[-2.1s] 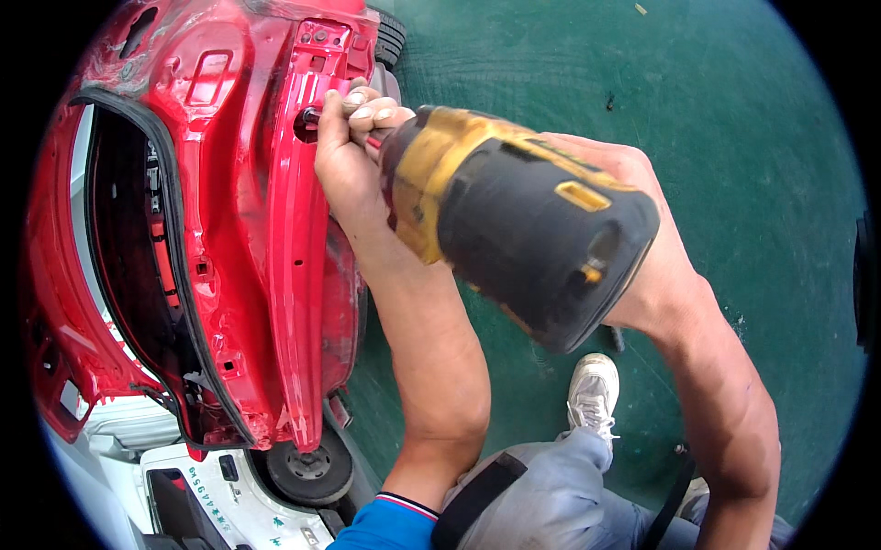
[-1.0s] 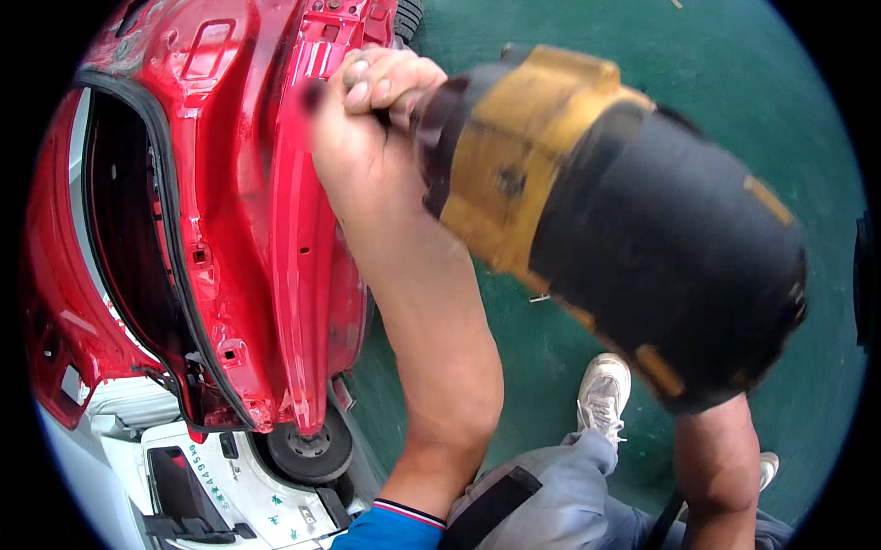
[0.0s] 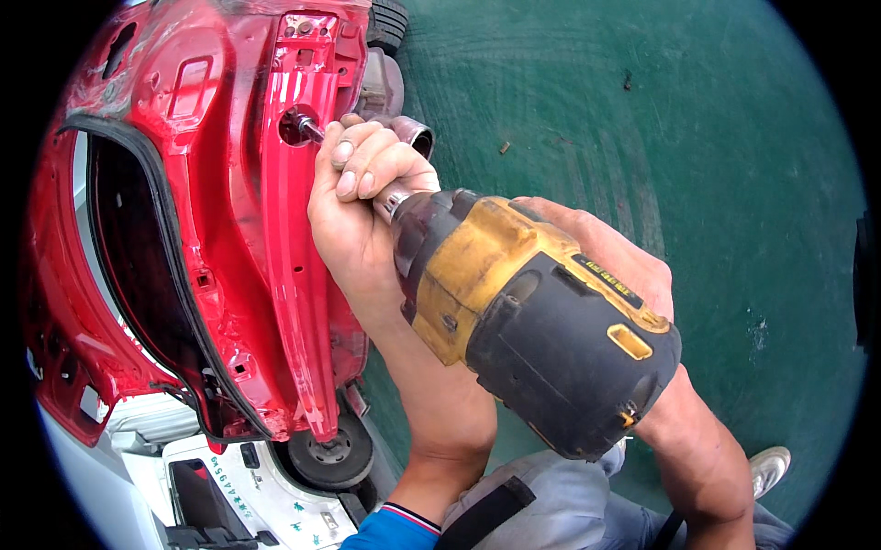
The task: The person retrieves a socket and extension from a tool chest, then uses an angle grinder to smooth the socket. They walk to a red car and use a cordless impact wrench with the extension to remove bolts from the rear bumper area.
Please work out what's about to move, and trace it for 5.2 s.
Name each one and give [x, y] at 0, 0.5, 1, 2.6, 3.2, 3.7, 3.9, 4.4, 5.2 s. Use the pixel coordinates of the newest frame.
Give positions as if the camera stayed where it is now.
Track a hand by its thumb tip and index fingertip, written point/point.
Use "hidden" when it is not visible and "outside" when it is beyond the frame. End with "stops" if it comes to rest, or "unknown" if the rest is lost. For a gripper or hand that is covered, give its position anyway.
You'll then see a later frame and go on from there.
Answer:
yellow and black cordless impact wrench with extension: [509, 296] [643, 278] [815, 301] [791, 240] [799, 236] [809, 261] [809, 260] [787, 264] [628, 232]
small metal bolt: hidden hidden hidden [553, 224] [501, 125] [452, 85] [451, 88] [432, 88] [344, 77]
left hand: [326, 119]/[331, 150] [344, 109]/[375, 104] [761, 243]/[748, 195] [540, 223]/[545, 211] [489, 124]/[496, 122] [436, 85]/[449, 77] [435, 90]/[450, 78] [420, 86]/[436, 82] [339, 84]/[361, 71]
right hand: [513, 305]/[524, 212] [603, 276]/[630, 179] [841, 278]/[834, 212] [773, 262]/[769, 238] [765, 273]/[762, 224] [773, 305]/[771, 243] [774, 300]/[770, 239] [742, 301]/[744, 243] [598, 272]/[599, 222]

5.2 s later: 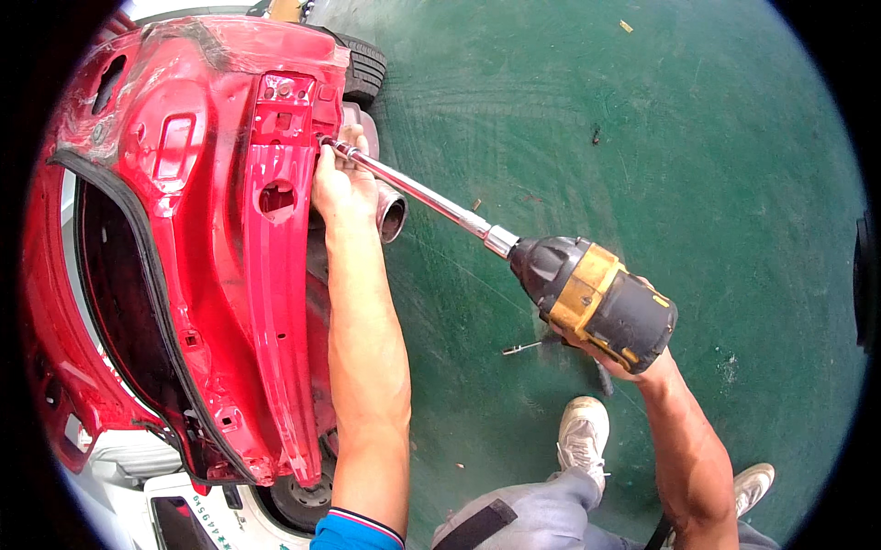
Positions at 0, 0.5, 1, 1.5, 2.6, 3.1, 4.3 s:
yellow and black cordless impact wrench with extension: [592, 296] [579, 291] [559, 261] [555, 257] [555, 255] [523, 284] [507, 293]
left hand: [318, 146]/[339, 132] [320, 147]/[339, 132] [357, 140]/[382, 129] [361, 134]/[386, 126] [364, 125]/[383, 122] [358, 129]/[378, 126] [354, 136]/[371, 132]
right hand: [561, 340]/[562, 294] [551, 337]/[551, 289] [545, 334]/[543, 281] [550, 328]/[553, 270] [536, 343]/[537, 269] [518, 334]/[530, 280] [531, 326]/[552, 291]

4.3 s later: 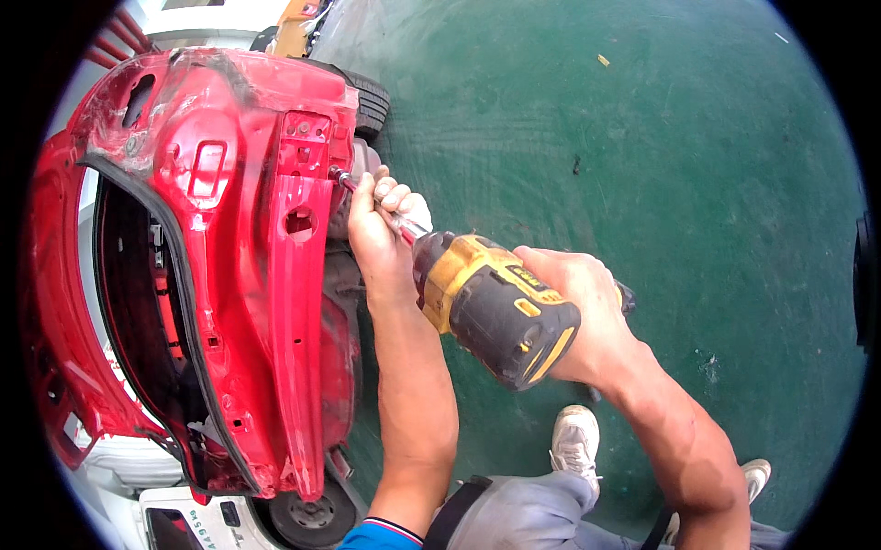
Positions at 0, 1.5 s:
yellow and black cordless impact wrench with extension: [489, 300] [505, 286]

